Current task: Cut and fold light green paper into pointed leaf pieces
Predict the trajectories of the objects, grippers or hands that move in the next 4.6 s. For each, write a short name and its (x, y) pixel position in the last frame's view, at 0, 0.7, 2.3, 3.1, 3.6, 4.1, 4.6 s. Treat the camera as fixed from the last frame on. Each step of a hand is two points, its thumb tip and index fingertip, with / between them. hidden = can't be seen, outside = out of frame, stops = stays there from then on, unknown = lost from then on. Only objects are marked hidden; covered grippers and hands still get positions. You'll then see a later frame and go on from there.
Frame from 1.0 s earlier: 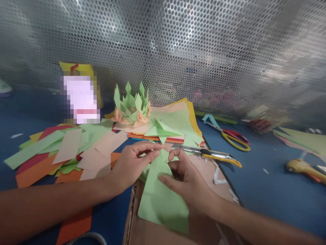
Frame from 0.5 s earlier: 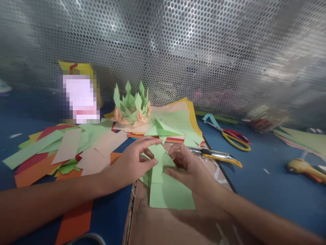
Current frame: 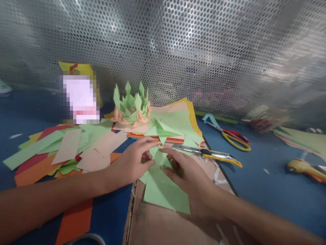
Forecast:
left hand: (154, 160)/(164, 144) (153, 161)/(158, 161) (157, 183)/(161, 156) (157, 184)/(161, 160) (157, 183)/(160, 158) (157, 168)/(170, 161) (159, 161)/(168, 160)
right hand: (168, 169)/(161, 152) (163, 172)/(154, 166) (190, 205)/(200, 208) (181, 170)/(171, 169) (186, 183)/(184, 179) (179, 189)/(175, 179) (178, 189)/(176, 166)

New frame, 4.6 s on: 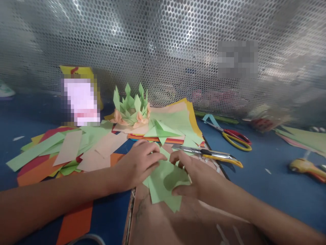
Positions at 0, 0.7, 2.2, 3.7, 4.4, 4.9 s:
light green paper sheet: (166, 180) (163, 184) (156, 170) (160, 169) stops
left hand: (157, 162)/(166, 160) (151, 164)/(159, 175) (141, 163)/(161, 159) (151, 176)/(152, 181) (151, 176)/(159, 180) (148, 177)/(152, 184)
right hand: (177, 189)/(174, 166) (170, 203)/(167, 209) (165, 163)/(165, 165) stops

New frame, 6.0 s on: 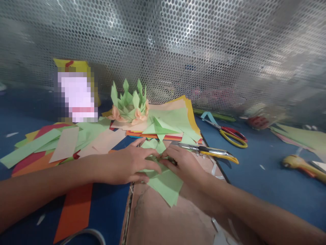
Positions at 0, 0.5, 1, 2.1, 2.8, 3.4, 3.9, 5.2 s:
yellow utility knife: (207, 150) (207, 150) (207, 150) (207, 150) (199, 149) (198, 149) (200, 160) (194, 165)
left hand: (149, 177)/(159, 173) (149, 178)/(159, 173) (148, 178)/(158, 174) (147, 181)/(155, 179) (149, 179)/(164, 163) (150, 180)/(166, 164) (150, 182)/(168, 164) (148, 182)/(168, 163)
right hand: (163, 160)/(163, 161) (163, 159)/(163, 161) (163, 160)/(163, 160) (180, 161)/(179, 153) (206, 154)/(199, 147) (207, 156)/(195, 147) (205, 166)/(189, 164) (206, 170)/(187, 169)

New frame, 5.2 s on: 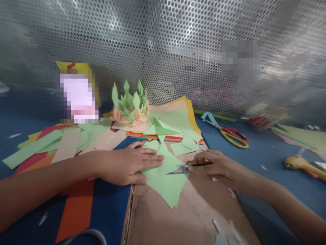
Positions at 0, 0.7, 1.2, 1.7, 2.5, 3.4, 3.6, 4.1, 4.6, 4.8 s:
yellow utility knife: (195, 165) (189, 169) (186, 171) (180, 174) (175, 178) (204, 152) (206, 152) (222, 157) stops
light green paper sheet: (161, 165) (160, 165) (161, 165) (161, 165) (160, 166) (160, 169) (162, 174) (163, 168) (162, 165) (161, 164)
left hand: (149, 182)/(169, 163) (147, 188)/(167, 163) (150, 173)/(168, 164) (146, 169)/(167, 164) (143, 169)/(166, 164) (145, 174)/(165, 158) (148, 181)/(166, 157) (146, 201)/(164, 163) (143, 201)/(161, 159) (143, 203)/(160, 160)
right hand: (207, 171)/(188, 170) (202, 175)/(183, 175) (199, 175)/(179, 174) (198, 178)/(177, 177) (188, 182)/(172, 181) (217, 156)/(206, 150) (207, 158)/(198, 150) (192, 167)/(183, 163) (177, 175)/(165, 154) (174, 168)/(163, 164)

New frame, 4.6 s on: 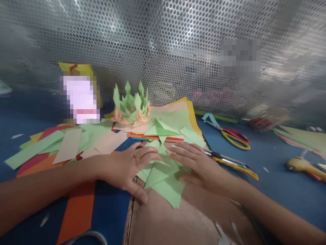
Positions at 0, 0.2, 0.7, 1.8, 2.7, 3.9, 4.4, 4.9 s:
light green paper sheet: (164, 167) (163, 167) (171, 124) stops
light green paper sheet: (172, 191) (172, 191) (165, 188) (168, 176) (160, 162) (166, 177) stops
light green paper sheet: hidden hidden (172, 202) (170, 216) stops
left hand: (145, 204)/(162, 161) (145, 205)/(162, 162) (148, 206)/(162, 174) (158, 152)/(159, 142) (158, 147)/(159, 143) (167, 162)/(160, 153) (167, 164)/(161, 152) (165, 164)/(161, 153)
right hand: (179, 177)/(167, 156) (176, 170)/(165, 166) (187, 142)/(180, 130) (195, 173)/(184, 165) (180, 165)/(183, 169) (174, 172)/(164, 162) (173, 168)/(164, 158) (173, 167)/(166, 159)

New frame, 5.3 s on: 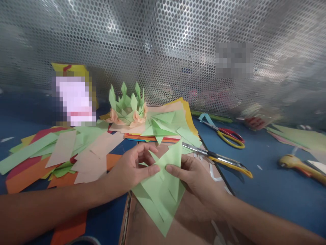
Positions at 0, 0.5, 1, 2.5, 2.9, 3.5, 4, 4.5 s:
light green paper sheet: (163, 178) (163, 178) (164, 180) (164, 189) (163, 191) (162, 194) stops
left hand: (161, 166)/(156, 155) (160, 163)/(157, 154) (157, 169)/(157, 163) (155, 175)/(168, 173) (158, 174)/(167, 174) (161, 174)/(158, 164) (157, 172)/(164, 175) (157, 175)/(169, 170)
right hand: (167, 168)/(162, 162) (168, 168)/(162, 162) (166, 171)/(162, 165) (170, 162)/(173, 167) (171, 162)/(171, 167) (171, 163)/(172, 168) (172, 160)/(172, 162) (174, 160)/(172, 161)

